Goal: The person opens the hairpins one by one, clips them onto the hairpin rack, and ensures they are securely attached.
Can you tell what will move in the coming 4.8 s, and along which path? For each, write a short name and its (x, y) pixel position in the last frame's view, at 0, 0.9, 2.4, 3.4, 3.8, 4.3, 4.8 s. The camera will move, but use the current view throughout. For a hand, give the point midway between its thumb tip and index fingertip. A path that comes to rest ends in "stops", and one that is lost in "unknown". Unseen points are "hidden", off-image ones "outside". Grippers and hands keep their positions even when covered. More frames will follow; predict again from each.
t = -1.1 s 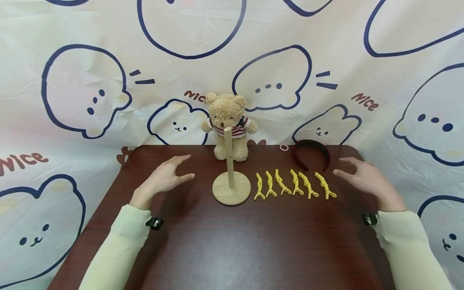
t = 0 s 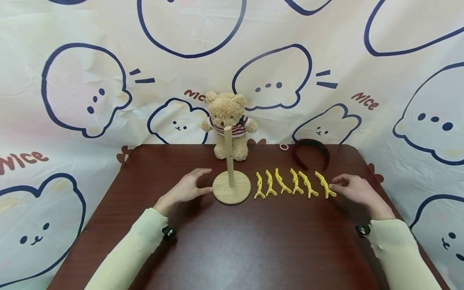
yellow hair clip: (325, 184) (323, 183) (327, 181) (318, 172) (301, 173) (283, 175) (271, 178)
left hand: (207, 179) (217, 183) (220, 188) stops
right hand: (326, 184) (324, 192) (330, 192) (322, 181) (307, 181) (290, 182) (277, 186)

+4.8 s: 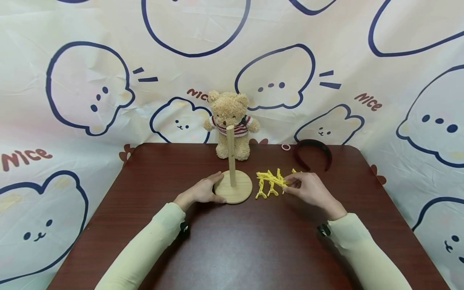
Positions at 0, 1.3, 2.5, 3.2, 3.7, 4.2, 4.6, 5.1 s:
yellow hair clip: (273, 178) (244, 181) (236, 179) stops
right hand: (278, 186) (250, 185) (243, 182) (244, 182) (253, 179) (272, 179) (286, 181) (301, 183)

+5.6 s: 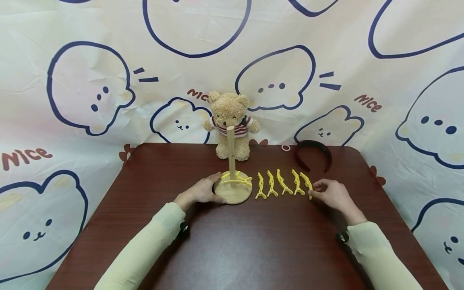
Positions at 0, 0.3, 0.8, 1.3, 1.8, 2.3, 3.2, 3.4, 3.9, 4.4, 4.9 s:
yellow hair clip: (308, 184) (308, 183) (309, 184) (309, 183) (313, 180) (308, 175) (284, 172) (276, 172) (261, 175) (247, 175) (239, 174)
right hand: (306, 189) (307, 192) (307, 197) (310, 196) (316, 189) (313, 183) (289, 179) (283, 180) (267, 182) (254, 180) (246, 179)

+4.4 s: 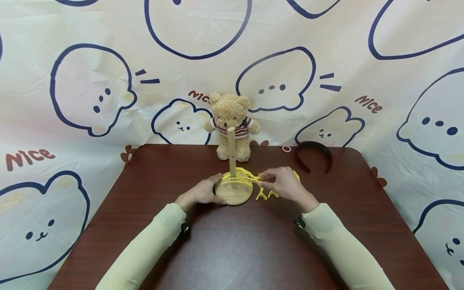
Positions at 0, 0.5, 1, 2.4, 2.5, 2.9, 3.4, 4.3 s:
yellow hair clip: (247, 176) (240, 175) stops
right hand: (254, 181) (247, 179) (245, 178) (245, 179) (246, 179) (256, 177) (275, 179) (294, 191)

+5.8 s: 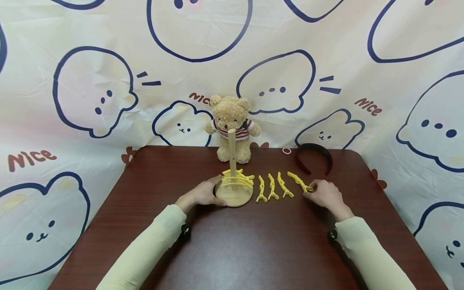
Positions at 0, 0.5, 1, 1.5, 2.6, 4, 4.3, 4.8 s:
yellow hair clip: (300, 181) (300, 176) (291, 171) (278, 169) (248, 169) (235, 169) stops
right hand: (302, 192) (305, 183) (295, 178) (283, 177) (253, 174) (242, 173) (243, 173) (252, 173)

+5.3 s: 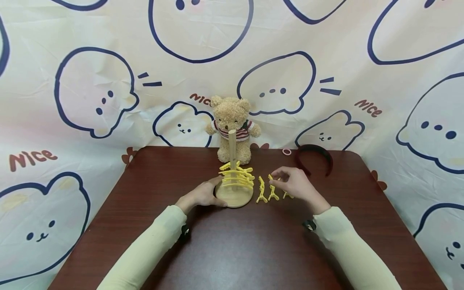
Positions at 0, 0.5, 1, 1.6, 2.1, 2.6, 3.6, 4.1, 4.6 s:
yellow hair clip: (286, 194) (286, 194) (283, 185) (285, 185) (287, 185) (288, 181) (278, 170) (269, 165) (260, 164)
right hand: (266, 180) (276, 186) (281, 192) (284, 195) (287, 195) (291, 188) (282, 175) (276, 171) (266, 168)

